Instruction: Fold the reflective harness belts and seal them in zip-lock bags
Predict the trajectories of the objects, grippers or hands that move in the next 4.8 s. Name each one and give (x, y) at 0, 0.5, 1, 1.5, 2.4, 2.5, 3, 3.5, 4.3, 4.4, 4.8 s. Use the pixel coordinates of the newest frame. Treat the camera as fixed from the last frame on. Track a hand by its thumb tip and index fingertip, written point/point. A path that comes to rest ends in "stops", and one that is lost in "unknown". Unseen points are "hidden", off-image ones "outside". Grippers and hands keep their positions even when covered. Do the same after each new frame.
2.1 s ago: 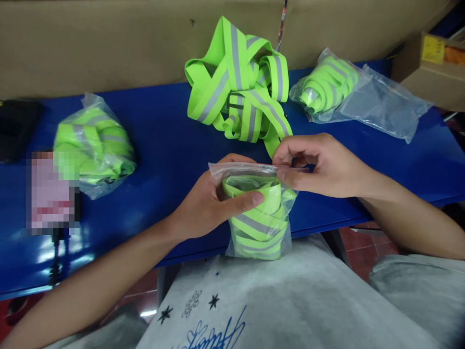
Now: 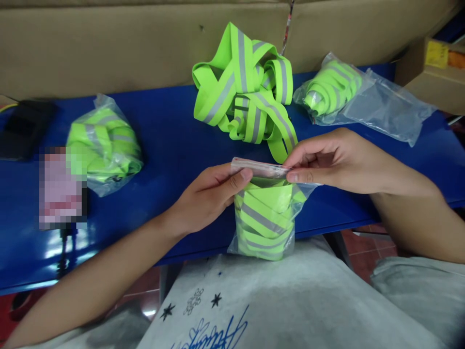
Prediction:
zip-lock bag with folded reflective belt: (264, 213) (261, 212) (260, 213) (261, 214) (262, 220) (261, 218) (220, 168) (204, 145) (178, 107) stops
neon reflective harness belt: (262, 118) (262, 118) (262, 118) (262, 118) (262, 118) (262, 118) (262, 118) (262, 118) (256, 149) (260, 165) (275, 196)
left hand: (259, 170)/(273, 173) (253, 159)/(263, 168) (251, 161)/(263, 170) (252, 161)/(256, 163) (265, 169)/(259, 171) (263, 169)/(260, 171) (180, 108)/(179, 113) unknown
right hand: (286, 186)/(283, 180) (272, 182)/(277, 175) (268, 180)/(273, 176) (263, 183)/(270, 175) (261, 182)/(269, 177) (263, 177)/(267, 175) (277, 158)/(273, 156) (280, 148)/(274, 134) (278, 178)/(262, 177) (280, 211)/(268, 206) (283, 189)/(270, 153)

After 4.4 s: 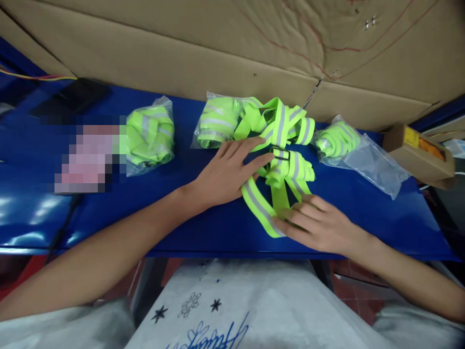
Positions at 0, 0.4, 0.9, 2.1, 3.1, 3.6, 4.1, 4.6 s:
neon reflective harness belt: (280, 184) (286, 213) (294, 206) (292, 207) (304, 168) (299, 174) (302, 183) (316, 183)
left hand: (252, 173)/(271, 157) (251, 179)/(275, 170) (291, 230)/(283, 223) (271, 193)/(308, 210) (294, 182)/(285, 175) (287, 198)/(292, 192) (263, 209)/(274, 220) (300, 207)/(310, 212)
right hand: (287, 228)/(276, 221) (291, 209)/(287, 177) (299, 171)/(294, 158) (313, 167)/(304, 156) (309, 175)/(304, 155) (330, 162)/(323, 145) (361, 150)/(357, 135) (347, 147)/(333, 153)

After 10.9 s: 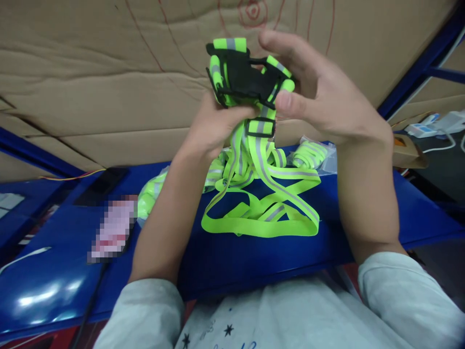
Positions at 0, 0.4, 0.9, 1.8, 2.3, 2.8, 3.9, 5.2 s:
neon reflective harness belt: (254, 136) (264, 131) (262, 140) (238, 138) (258, 123) (253, 151) (256, 222) (259, 211)
left hand: (265, 111)/(263, 82) (277, 117)/(275, 93) (280, 136)/(285, 128) (259, 82)/(264, 95) (276, 136)/(279, 123) (256, 96)/(271, 105) (263, 201)/(270, 207) (282, 225)/(280, 216)
right hand: (265, 116)/(251, 63) (262, 102)/(270, 67) (264, 101)/(265, 81) (269, 132)/(233, 104) (269, 104)/(262, 83) (262, 117)/(231, 97) (268, 208)/(251, 205) (276, 207)/(256, 194)

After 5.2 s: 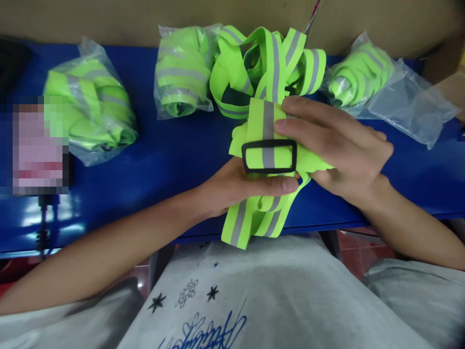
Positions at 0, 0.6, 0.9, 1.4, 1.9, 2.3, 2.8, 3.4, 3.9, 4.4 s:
neon reflective harness belt: (269, 160) (268, 169) (272, 170) (268, 158) (279, 166) (270, 160) (281, 148) (287, 148) (286, 160) (280, 157)
right hand: (299, 157)/(276, 123) (300, 153)/(272, 132) (295, 159)/(271, 142) (302, 167)/(276, 99) (292, 151)/(286, 117) (280, 155)/(277, 115) (297, 126)/(291, 104) (303, 155)/(315, 77) (295, 167)/(309, 91) (289, 154)/(297, 96)

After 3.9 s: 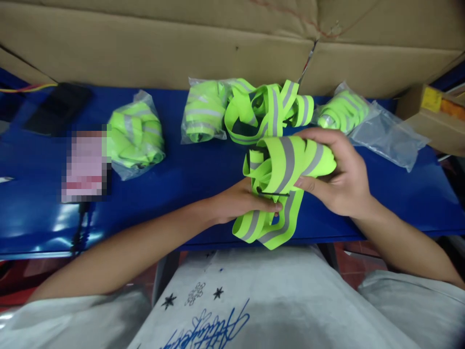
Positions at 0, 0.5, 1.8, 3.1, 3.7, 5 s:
neon reflective harness belt: (282, 179) (277, 177) (272, 176) (273, 179) (273, 184) (283, 188)
left hand: (289, 211)/(284, 201) (289, 207)/(284, 196) (292, 198)/(285, 192) (288, 203)/(285, 193) (289, 204)/(284, 196) (296, 206)/(309, 199)
right hand: (288, 185)/(294, 138) (284, 175)/(289, 136) (277, 172)/(277, 137) (277, 174)/(276, 140) (278, 179)/(277, 143) (290, 178)/(284, 154)

